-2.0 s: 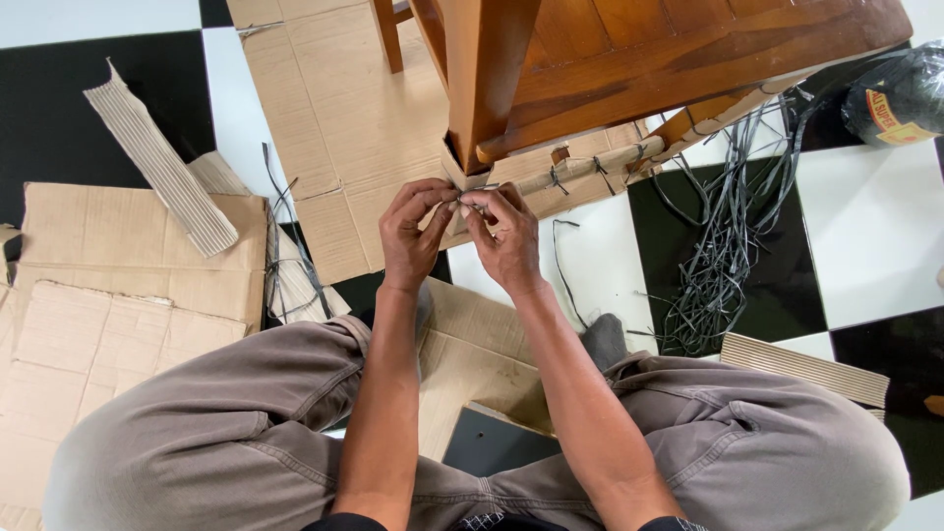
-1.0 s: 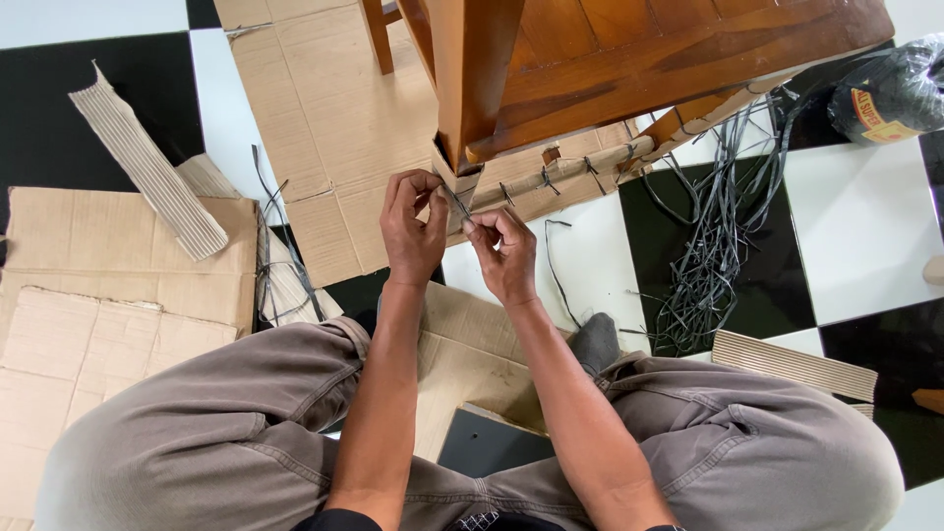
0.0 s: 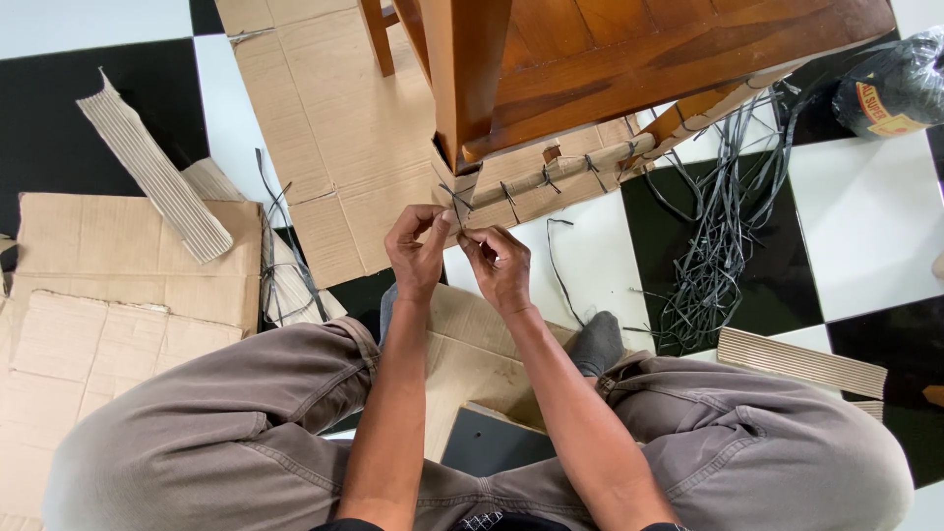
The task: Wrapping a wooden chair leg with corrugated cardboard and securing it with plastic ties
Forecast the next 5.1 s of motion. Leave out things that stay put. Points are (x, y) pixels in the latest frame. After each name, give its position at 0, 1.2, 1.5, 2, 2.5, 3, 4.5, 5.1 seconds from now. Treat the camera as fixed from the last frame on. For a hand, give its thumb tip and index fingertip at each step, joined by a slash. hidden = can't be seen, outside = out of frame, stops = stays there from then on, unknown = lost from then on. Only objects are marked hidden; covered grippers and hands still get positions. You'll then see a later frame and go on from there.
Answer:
left hand: (447, 211)/(447, 215) (445, 233)/(446, 240) (465, 277)/(463, 261) (449, 230)/(462, 225) (458, 217)/(456, 222) (466, 213)/(466, 229) (568, 271)/(562, 271) (529, 253)/(535, 262)
right hand: (461, 236)/(461, 236) (469, 236)/(470, 237) (467, 240)/(470, 241) (474, 245)/(475, 247) (481, 249)/(479, 250) (513, 253)/(512, 254) (613, 272)/(616, 255) (524, 300)/(525, 307)

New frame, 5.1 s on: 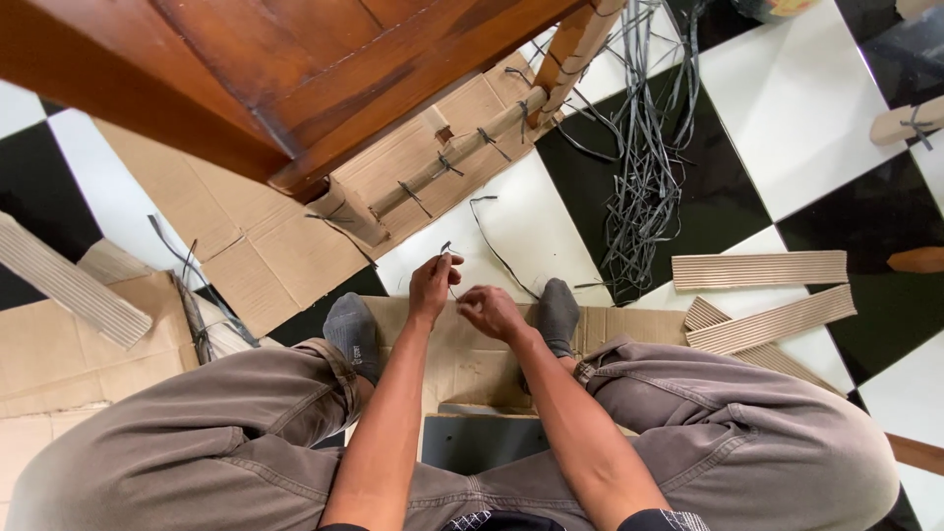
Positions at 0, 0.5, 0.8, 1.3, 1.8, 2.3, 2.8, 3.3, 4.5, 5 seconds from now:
black plastic tie: (447, 268) (434, 274) (432, 273) (434, 248) (405, 237) (362, 233) (371, 207) (333, 220) (356, 275) (347, 267)
left hand: (449, 256)/(461, 262) (437, 277)/(444, 286) (436, 288)/(441, 286) (407, 292)/(405, 267) (367, 223)/(299, 201) (359, 241)/(325, 207) (286, 186)/(320, 195) (281, 231)/(286, 246) (353, 266)/(350, 270) (356, 272)/(355, 274)
right hand: (456, 306)/(462, 311) (442, 262)/(445, 270) (428, 270)/(429, 270) (438, 243)/(434, 245) (387, 217)/(392, 218) (350, 222)/(344, 220) (367, 196)/(368, 201) (361, 213)/(363, 216) (359, 289)/(358, 290) (343, 266)/(348, 264)

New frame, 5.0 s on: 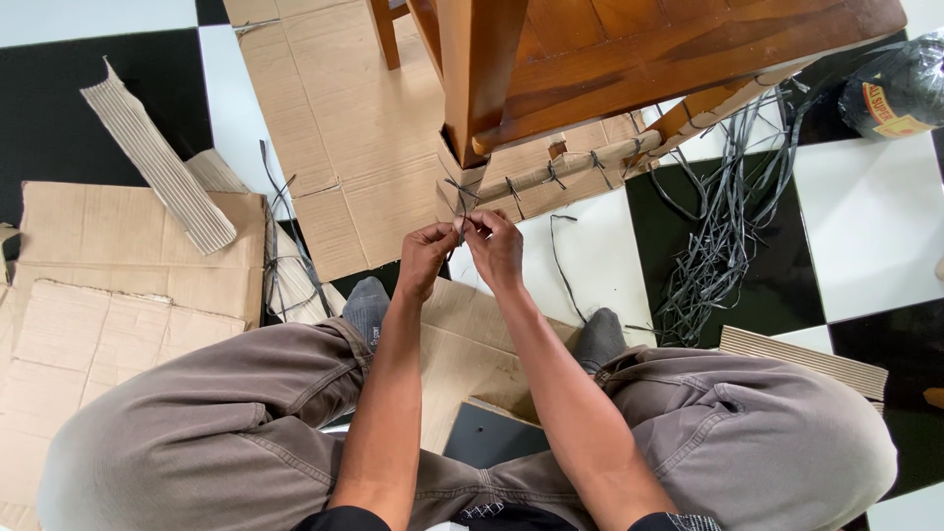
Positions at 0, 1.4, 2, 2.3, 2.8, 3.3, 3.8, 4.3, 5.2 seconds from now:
left hand: (464, 233)/(461, 235) (449, 214)/(446, 221) (454, 215)/(449, 225) (455, 214)/(451, 223) (455, 224)/(453, 228) (455, 225)/(452, 230) (443, 203)/(451, 214) (447, 207)/(450, 214) (459, 226)/(453, 213)

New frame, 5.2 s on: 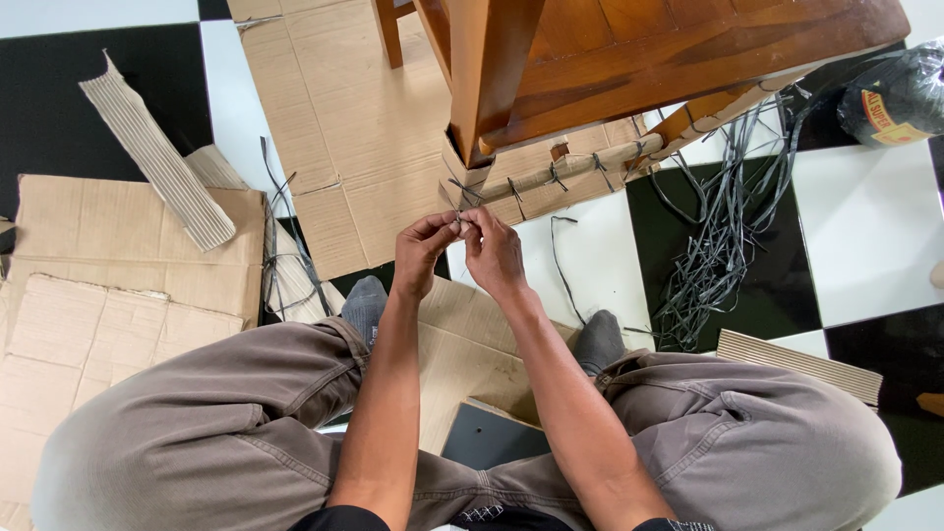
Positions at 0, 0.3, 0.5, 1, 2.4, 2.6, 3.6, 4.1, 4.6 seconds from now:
left hand: (461, 228)/(455, 216) (453, 217)/(446, 215) (448, 214)/(444, 213) (437, 202)/(438, 207) (436, 212)/(440, 216) (431, 204)/(432, 205) (455, 216)/(451, 219) (458, 221)/(455, 221) (452, 212)/(454, 212)

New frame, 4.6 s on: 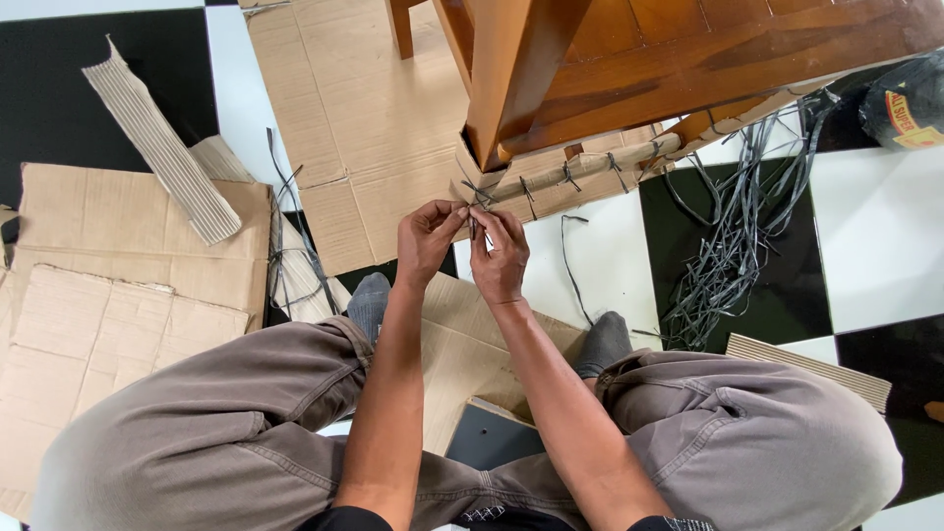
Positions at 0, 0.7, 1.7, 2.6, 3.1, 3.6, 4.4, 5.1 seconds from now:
right hand: (478, 221)/(467, 211) (467, 215)/(474, 213) (469, 220)/(467, 209) (469, 216)/(468, 212) (472, 217)/(471, 211) (477, 222)/(478, 218) (472, 236)/(474, 240) (471, 236)/(474, 242)

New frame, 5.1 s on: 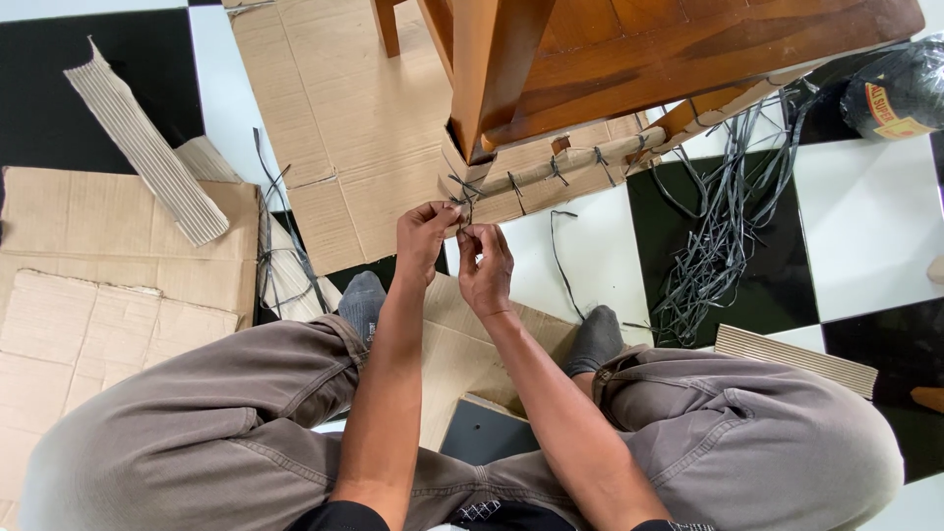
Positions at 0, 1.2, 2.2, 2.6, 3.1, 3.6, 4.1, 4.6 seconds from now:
black plastic tie: (559, 261) (559, 261) (497, 284) (475, 268) (465, 274) (457, 276) (463, 294) (468, 263)
left hand: (458, 210)/(458, 212) (451, 223)/(451, 220) (489, 268)/(489, 272) (437, 238)/(436, 241) (396, 226)/(400, 230) (351, 227)/(363, 232) (391, 210)/(391, 212) (403, 208)/(406, 211)
right hand: (460, 231)/(463, 237) (478, 260)/(480, 258) (491, 286)/(496, 276) (504, 297)/(505, 293) (513, 308)/(508, 305) (517, 295)/(516, 296) (490, 270)/(488, 266) (477, 266)/(476, 271)

